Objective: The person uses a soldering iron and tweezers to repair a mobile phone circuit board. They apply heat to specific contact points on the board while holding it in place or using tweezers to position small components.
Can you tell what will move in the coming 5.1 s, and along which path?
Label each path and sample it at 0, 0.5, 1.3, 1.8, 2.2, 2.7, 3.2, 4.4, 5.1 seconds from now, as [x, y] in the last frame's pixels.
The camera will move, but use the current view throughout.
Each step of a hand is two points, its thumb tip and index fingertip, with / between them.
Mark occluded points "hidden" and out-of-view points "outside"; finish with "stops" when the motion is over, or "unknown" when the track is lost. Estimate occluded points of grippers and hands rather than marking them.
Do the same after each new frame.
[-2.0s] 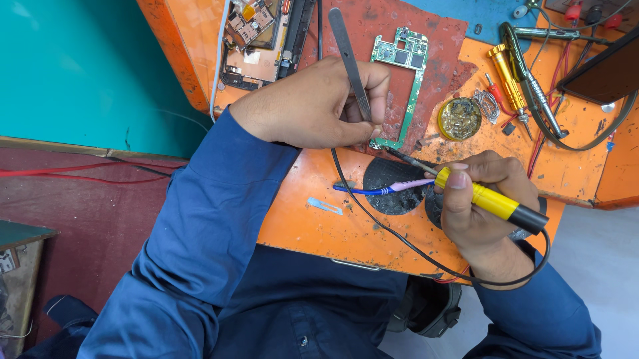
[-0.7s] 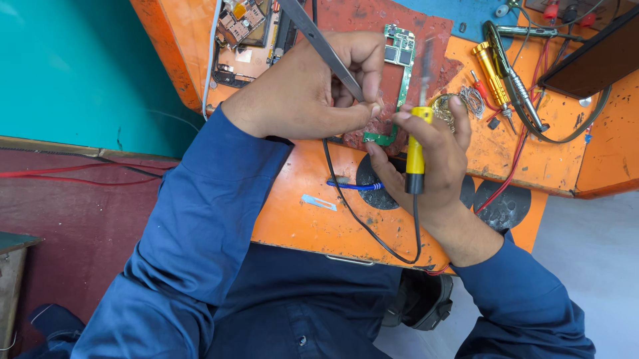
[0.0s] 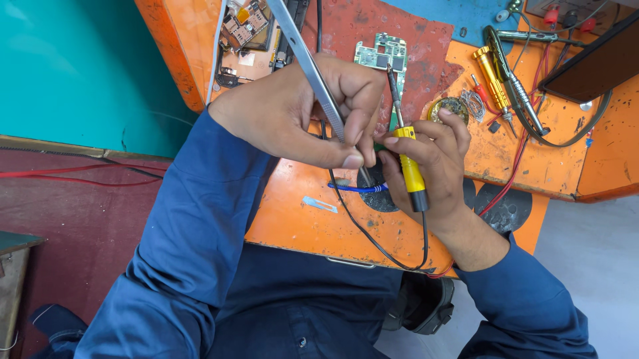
yellow-handled soldering iron: [406, 143] [413, 138] hidden hidden hidden [540, 176] [520, 165] [452, 211] [448, 209]
metal tweezers: [318, 87] [318, 88] [319, 77] [338, 90] [331, 83] [330, 88] [334, 88] stops
green phone circuit board: [398, 87] [384, 96] [383, 118] [390, 117] [398, 103] [392, 106] [388, 110] [383, 111] [383, 113]
left hand: [358, 165]/[338, 140] [351, 168]/[333, 139] [370, 145]/[359, 122] [376, 145]/[370, 122] [380, 136]/[372, 121] [374, 135]/[369, 121] [372, 136]/[367, 122] stops
right hand: [384, 151]/[394, 142] [400, 152]/[400, 143] [485, 282]/[520, 296] [537, 305]/[519, 334] [524, 296]/[530, 309] [516, 155]/[515, 135] [493, 137]/[489, 136] [442, 194]/[444, 182] [432, 193]/[437, 181]

